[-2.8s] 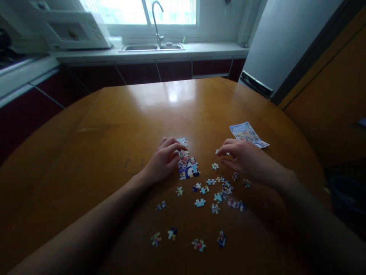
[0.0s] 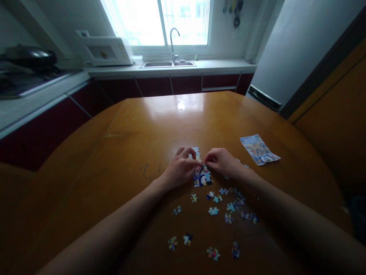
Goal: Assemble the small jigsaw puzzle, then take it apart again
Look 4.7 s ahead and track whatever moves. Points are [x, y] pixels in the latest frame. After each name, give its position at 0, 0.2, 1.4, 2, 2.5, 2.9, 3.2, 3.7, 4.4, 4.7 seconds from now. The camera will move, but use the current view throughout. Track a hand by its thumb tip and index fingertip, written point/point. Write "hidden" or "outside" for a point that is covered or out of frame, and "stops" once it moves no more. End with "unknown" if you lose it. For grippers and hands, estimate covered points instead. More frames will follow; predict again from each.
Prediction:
left hand: [197, 166]/[204, 168] [195, 166]/[204, 169] [197, 166]/[203, 165] [191, 162]/[200, 160] stops
right hand: [208, 163]/[205, 166] [207, 163]/[205, 166] [214, 164]/[207, 166] [247, 145]/[240, 143] [244, 156]/[240, 157] [245, 157]/[240, 158] [243, 159]/[239, 160] [241, 160]/[238, 161] [236, 163]/[233, 164] [235, 162]/[233, 164]

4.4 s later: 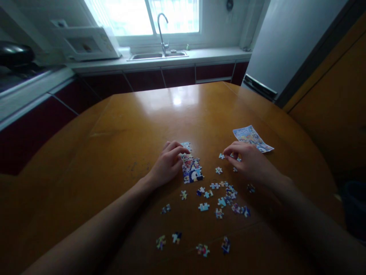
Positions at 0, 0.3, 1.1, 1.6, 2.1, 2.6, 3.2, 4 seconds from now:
yellow-green jigsaw piece: [161, 242] [161, 242] [161, 242] [160, 244] [192, 155] [194, 156] stops
left hand: [179, 157]/[189, 155] [180, 157]/[189, 156] [179, 157]/[189, 156] [180, 158]/[190, 155] [179, 155]/[187, 154] [186, 159]/[195, 156] [187, 160]/[196, 159] [185, 161]/[194, 157]
right hand: [227, 157]/[224, 158] [226, 156]/[224, 158] [171, 239]/[176, 239] [163, 243]/[170, 244] [198, 155]/[197, 155] [197, 156]/[195, 158] [203, 154]/[195, 159] [201, 155]/[195, 160]

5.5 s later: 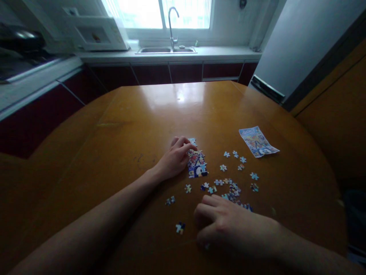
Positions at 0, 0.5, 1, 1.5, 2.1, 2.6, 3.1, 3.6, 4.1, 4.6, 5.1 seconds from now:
red and green jigsaw piece: [205, 244] [211, 181] [199, 147] stops
left hand: [186, 153]/[197, 152] [187, 152]/[194, 152] [187, 152]/[196, 154] [188, 153]/[196, 154] [184, 153]/[195, 146] [189, 154]/[197, 148] [180, 141]/[184, 138] [180, 142]/[184, 135] stops
right hand: [203, 244]/[202, 250] [214, 181]/[217, 182] [202, 146]/[200, 147] [199, 149]/[199, 149] [207, 143]/[202, 144] [207, 147]/[200, 152] [234, 143]/[226, 144] [245, 140]/[237, 141] [247, 142]/[242, 141] [247, 156]/[242, 156] [249, 159]/[245, 159]

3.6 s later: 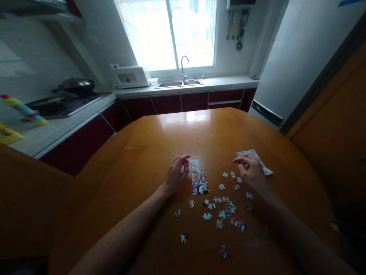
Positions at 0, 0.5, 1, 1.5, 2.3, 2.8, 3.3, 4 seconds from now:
light blue jigsaw piece: [249, 196] [249, 196] [249, 196] [249, 196] [249, 193] [207, 163] [201, 166] [201, 167]
left hand: [187, 164]/[191, 158] [185, 164]/[189, 158] [185, 163]/[188, 158] [185, 164]/[189, 158] [188, 165]/[192, 162] [194, 173]/[198, 170] [195, 175]/[200, 171] [196, 175]/[199, 170]
right hand: [239, 163]/[233, 163] [243, 164]/[239, 163] [245, 177]/[240, 177] [246, 180]/[242, 180] [251, 191]/[251, 194] [208, 163]/[208, 164] [204, 166]/[202, 167] [204, 166]/[203, 166]

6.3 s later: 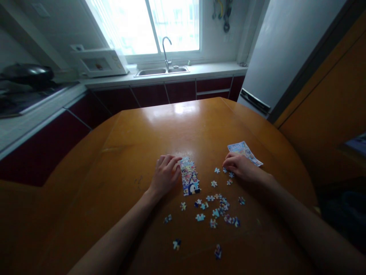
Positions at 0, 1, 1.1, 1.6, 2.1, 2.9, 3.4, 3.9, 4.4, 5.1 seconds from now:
pale blue and white jigsaw piece: [225, 170] [215, 160] [208, 159] [192, 159] stops
left hand: [178, 165]/[182, 160] [181, 168]/[186, 164] [182, 169]/[186, 165] [183, 171]/[188, 166] [183, 172]/[188, 166] [183, 172]/[188, 165] [183, 172]/[188, 165] [181, 170]/[187, 162] stops
right hand: [227, 168]/[223, 170] [218, 160]/[217, 159] [211, 159]/[210, 158] [195, 158]/[192, 158] [194, 160]/[191, 160] [192, 160]/[192, 160] [192, 159]/[191, 160] [196, 158]/[191, 163] [196, 157]/[192, 162] [200, 144]/[194, 149]

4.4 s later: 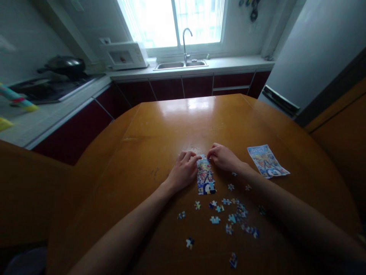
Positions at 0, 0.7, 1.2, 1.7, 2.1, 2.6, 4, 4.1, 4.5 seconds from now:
right hand: [212, 155]/[207, 160] [219, 142]/[212, 146] [237, 161]/[231, 163] [236, 170]/[233, 173] [238, 171]/[238, 172] [248, 165]/[245, 167] [240, 175]/[240, 177] [232, 183]/[231, 186] [234, 176]/[230, 179]

